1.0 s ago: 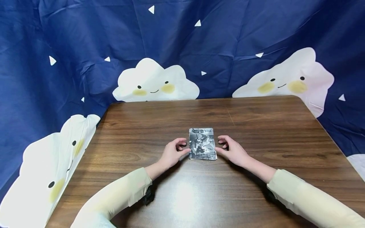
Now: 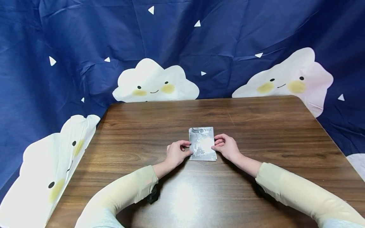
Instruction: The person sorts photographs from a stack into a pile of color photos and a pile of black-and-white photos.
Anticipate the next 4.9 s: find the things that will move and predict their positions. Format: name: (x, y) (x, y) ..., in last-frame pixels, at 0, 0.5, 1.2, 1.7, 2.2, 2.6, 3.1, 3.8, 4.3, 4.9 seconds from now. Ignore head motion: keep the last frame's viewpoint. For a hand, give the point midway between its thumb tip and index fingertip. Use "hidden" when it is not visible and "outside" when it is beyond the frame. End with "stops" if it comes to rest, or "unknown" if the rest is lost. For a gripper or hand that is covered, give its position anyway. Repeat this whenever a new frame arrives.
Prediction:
black-and-white group scene photo: (202, 144) (202, 143) (202, 143) (202, 141) (202, 140) (202, 140) (203, 139) (224, 133) (239, 132) (240, 135)
left hand: (196, 147) (196, 147) (195, 146) (195, 146) (195, 144) (195, 144) (197, 144) (218, 134) (232, 133) (235, 138)
right hand: (217, 143) (217, 143) (217, 143) (216, 144) (217, 141) (217, 141) (219, 140) (240, 131) (253, 131) (253, 134)

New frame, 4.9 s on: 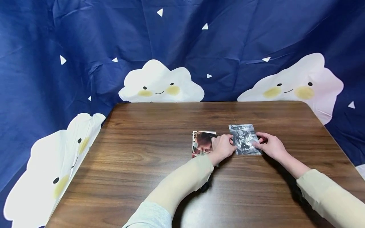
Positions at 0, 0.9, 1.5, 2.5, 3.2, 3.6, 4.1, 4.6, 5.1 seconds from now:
color close-up portrait photo: (203, 144) (203, 144) (206, 149) (207, 147) (208, 146) (207, 145) (203, 143) (195, 143) (189, 142)
left hand: (239, 142) (230, 133) (199, 142) (200, 147) (201, 147) (200, 145) (196, 143) (188, 141) (182, 141)
right hand: (258, 138) (247, 134) (224, 146) (223, 147) (224, 145) (223, 143) (219, 139) (210, 138) (204, 137)

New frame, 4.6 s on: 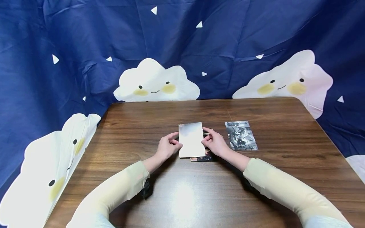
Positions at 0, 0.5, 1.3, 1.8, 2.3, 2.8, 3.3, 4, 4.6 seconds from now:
color close-up portrait photo: (192, 140) (186, 139) (170, 140) (166, 140) (167, 140) (167, 140) (165, 138) stops
dark color photo of two people: (206, 156) (206, 156) (206, 156) (206, 156) (206, 156) (206, 156) (206, 156) (204, 145) (204, 143)
left hand: (185, 139) (179, 139) (163, 139) (160, 139) (162, 141) (162, 138) (186, 141) (198, 147) (197, 144)
right hand: (207, 135) (200, 134) (184, 135) (180, 135) (179, 137) (187, 133) (213, 133) (219, 144) (219, 143)

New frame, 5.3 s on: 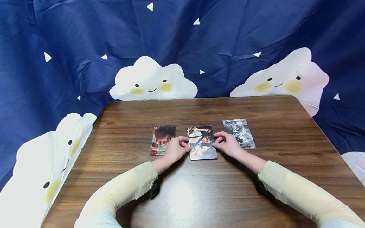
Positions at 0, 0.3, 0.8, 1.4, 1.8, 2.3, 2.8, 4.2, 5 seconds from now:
dark color photo of two people: (202, 142) (203, 141) (204, 141) (202, 141) (201, 142) (194, 139) (181, 137) (164, 138) (163, 139)
left hand: (195, 144) (195, 143) (194, 143) (195, 143) (194, 142) (187, 140) (174, 138) (157, 140) (156, 141)
right hand: (218, 140) (218, 140) (217, 141) (217, 139) (216, 138) (210, 135) (197, 133) (179, 134) (178, 135)

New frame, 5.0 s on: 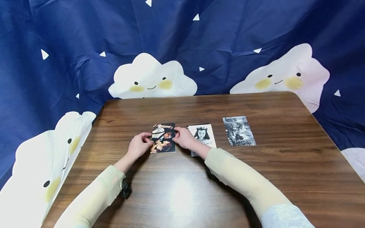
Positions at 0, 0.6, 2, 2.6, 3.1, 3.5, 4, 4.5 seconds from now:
black-and-white portrait photo of a woman: (202, 137) (202, 137) (202, 140) (202, 139) (202, 139) (201, 139) (204, 138) (215, 133)
left hand: (156, 139) (174, 137) (196, 144) (195, 143) (195, 143) (195, 141) (196, 139) (207, 135)
right hand: (178, 133) (196, 128) (218, 138) (219, 139) (218, 138) (217, 137) (220, 136) (230, 131)

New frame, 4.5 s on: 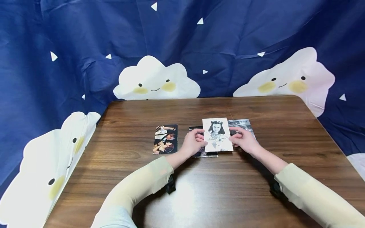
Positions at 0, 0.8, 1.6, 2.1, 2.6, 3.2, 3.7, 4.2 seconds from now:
black-and-white portrait photo of a woman: (217, 135) (239, 131) (242, 134) stops
purple-toned color photo: (202, 153) (202, 153) (202, 153) (202, 153) (202, 153) (202, 153) (209, 140) (210, 141)
left hand: (210, 137) (231, 132) (235, 139) (233, 139) (225, 130) (196, 141) (199, 143) (200, 143)
right hand: (233, 133) (255, 129) (255, 133) (254, 135) (249, 131) (225, 140) (219, 143) (219, 142)

